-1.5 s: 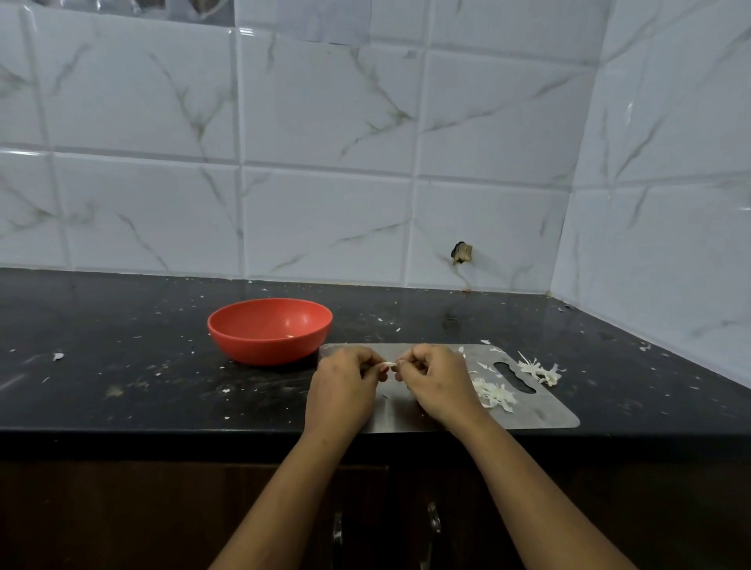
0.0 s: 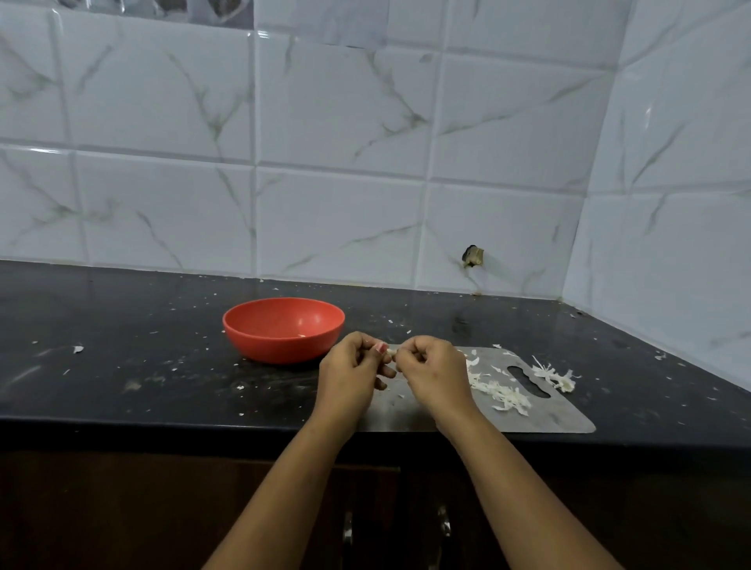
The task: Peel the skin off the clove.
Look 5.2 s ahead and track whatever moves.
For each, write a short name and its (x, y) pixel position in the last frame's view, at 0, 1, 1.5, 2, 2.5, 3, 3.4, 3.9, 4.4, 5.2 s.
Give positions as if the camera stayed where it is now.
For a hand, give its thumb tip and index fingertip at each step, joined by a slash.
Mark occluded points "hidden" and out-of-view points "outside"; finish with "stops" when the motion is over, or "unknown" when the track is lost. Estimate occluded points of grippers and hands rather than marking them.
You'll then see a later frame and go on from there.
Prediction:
small garlic clove: (392, 353) (412, 349) (408, 352) (400, 362) (408, 363) (400, 366) (396, 371) (400, 375) (402, 373) (407, 369)
left hand: (377, 346)/(385, 353) (404, 344)/(409, 355) (412, 356)/(413, 352) (392, 358)/(403, 363) (399, 360)/(408, 376) (395, 359)/(404, 383) (387, 372)/(395, 375) (396, 380)/(400, 380) (392, 372)/(396, 363) (409, 371)/(404, 366)
right hand: (401, 352)/(393, 367) (424, 340)/(423, 355) (422, 347)/(415, 358) (408, 361)/(395, 351) (418, 364)/(411, 368) (424, 359)/(418, 362) (421, 365)/(427, 381) (410, 369)/(408, 375) stops

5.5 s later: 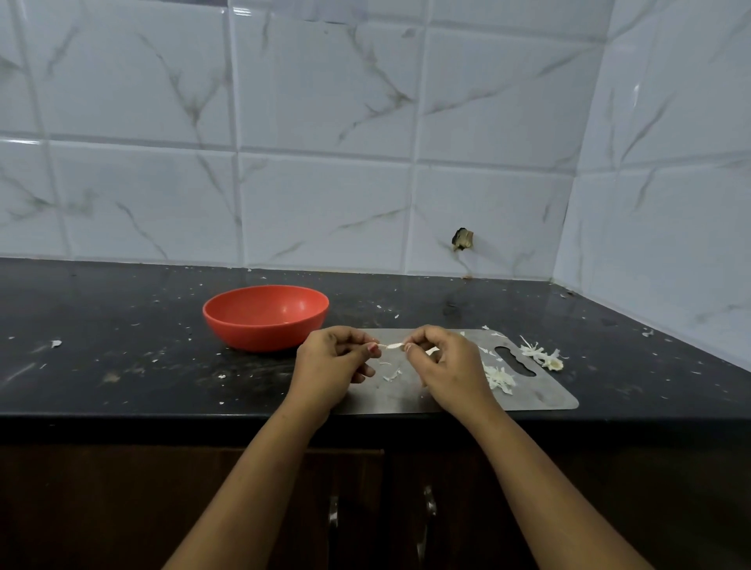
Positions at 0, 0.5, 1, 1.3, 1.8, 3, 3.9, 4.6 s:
small garlic clove: (388, 347) (377, 350) (386, 355) (378, 354) (358, 341) (395, 356) (395, 353) (389, 352)
left hand: (371, 346)/(376, 345) (372, 351)/(377, 345) (384, 356)/(381, 353) (379, 354)/(374, 353) (362, 341)/(353, 341) (396, 350)/(392, 353) (382, 342)/(391, 338) (378, 343)/(385, 352)
right hand: (406, 342)/(400, 348) (402, 348)/(397, 348) (395, 348)/(396, 355) (415, 339)/(403, 348) (404, 361)/(390, 363) (396, 353)/(394, 346) (399, 350)/(389, 354) (392, 355)/(393, 358)

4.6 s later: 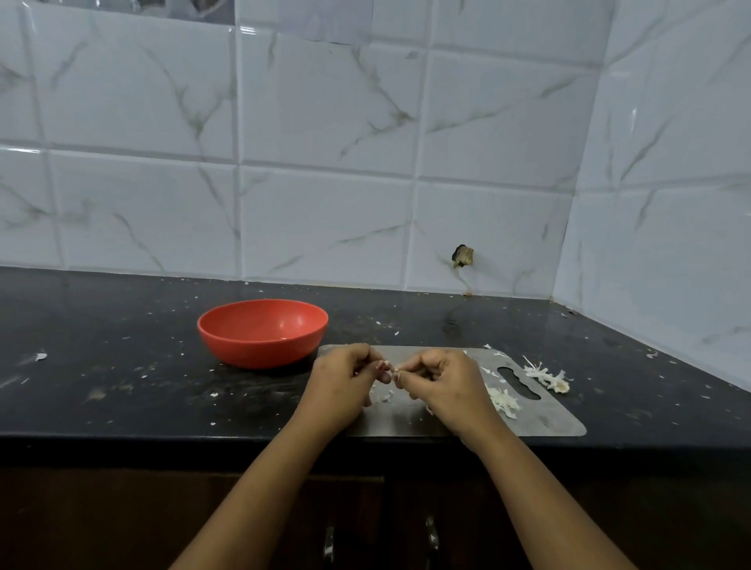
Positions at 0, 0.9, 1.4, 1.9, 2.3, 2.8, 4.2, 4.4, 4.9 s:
left hand: (378, 362)/(386, 371) (387, 371)/(395, 381) (391, 373)/(400, 377) (398, 365)/(395, 367) (374, 370)/(367, 373) (388, 369)/(383, 366) (378, 371)/(381, 379) (383, 369)/(387, 378) (391, 361)/(398, 365)
right hand: (394, 374)/(395, 378) (394, 370)/(389, 376) (395, 366)/(393, 377) (395, 372)/(397, 386) (391, 371)/(387, 378) (389, 371)/(391, 370) (391, 366)/(391, 375) (397, 363)/(394, 373) (395, 368)/(398, 359)

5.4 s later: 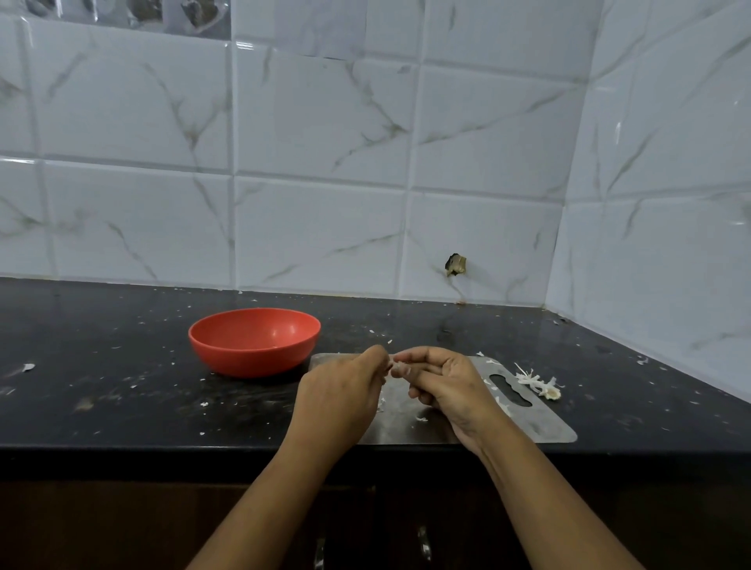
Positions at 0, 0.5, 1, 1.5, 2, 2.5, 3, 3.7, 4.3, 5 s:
small garlic clove: (392, 367) (397, 372) (303, 316) hidden hidden hidden hidden hidden hidden hidden
small garlic clove: hidden hidden hidden hidden hidden hidden (459, 383) (387, 386) (376, 384) (377, 385)
pile of white garlic skins: (493, 405) (493, 405) (493, 405) (493, 405) (447, 373) (475, 380) (466, 376) (488, 397) stops
left hand: (382, 357)/(382, 364) (344, 356)/(346, 356) (297, 369)/(314, 371) (343, 380)/(345, 381) (387, 387)/(380, 383) (376, 365)/(399, 358) (441, 391)/(422, 362) (381, 383)/(385, 381) (367, 374)/(369, 388) (367, 372)/(370, 398)
right hand: (393, 369)/(391, 361) (394, 372)/(389, 366) (309, 314)/(299, 314) (368, 317)/(365, 326) (454, 390)/(438, 389) (465, 382)/(450, 376) (463, 371)/(447, 370) (391, 379)/(395, 371) (382, 384)/(375, 389) (386, 386)/(376, 393)

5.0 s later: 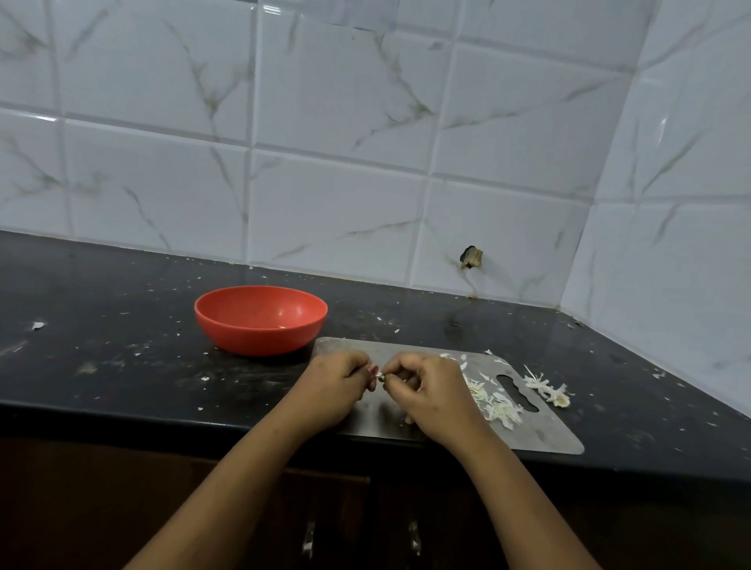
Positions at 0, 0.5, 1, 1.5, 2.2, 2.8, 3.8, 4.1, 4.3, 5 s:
small garlic clove: (380, 376) (381, 373) (376, 373) (382, 379) (383, 383) (424, 372) (481, 371) (465, 369) (447, 365) (310, 309)
left hand: (371, 362)/(372, 389) (373, 357)/(374, 381) (367, 368)/(378, 379) (379, 378)/(383, 381) (376, 376)/(376, 381) (376, 394)/(398, 389) (447, 355)/(463, 354) (392, 353)/(425, 337) (351, 362)/(378, 347) (326, 350)/(314, 356)
right hand: (390, 378)/(379, 384) (385, 371)/(379, 378) (380, 370)/(375, 369) (383, 371)/(380, 377) (383, 380)/(382, 382) (416, 382)/(413, 390) (483, 366)/(483, 372) (464, 366)/(461, 366) (452, 361)/(440, 361) (313, 308)/(303, 311)

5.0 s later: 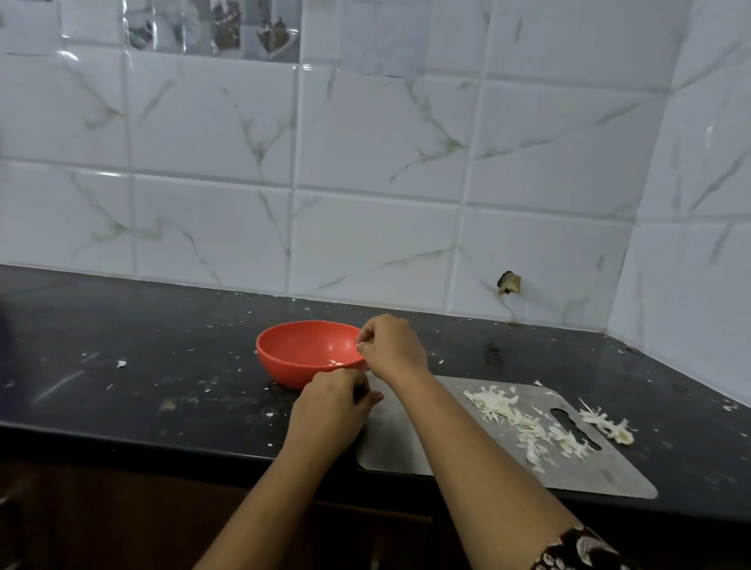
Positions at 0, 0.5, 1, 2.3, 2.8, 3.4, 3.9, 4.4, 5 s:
pile of white garlic skins: (520, 423) (520, 423) (538, 423) (540, 424) (514, 403) (530, 422) (531, 420) (508, 411) (547, 430)
left hand: (379, 386)/(368, 391) (421, 402)/(428, 403) (495, 419)/(471, 409) (486, 393)/(492, 391) (477, 395)/(490, 387) (496, 386)/(493, 384) (504, 383)/(485, 392) (483, 386)/(470, 403) (446, 409)/(463, 380)
right hand: (363, 344)/(354, 346) (474, 353)/(461, 353) (539, 430)/(529, 430) (546, 413)/(529, 416) (501, 402)/(489, 392) (526, 386)/(520, 396) (523, 390)/(524, 406) (527, 407)/(505, 402) (448, 387)/(450, 391)

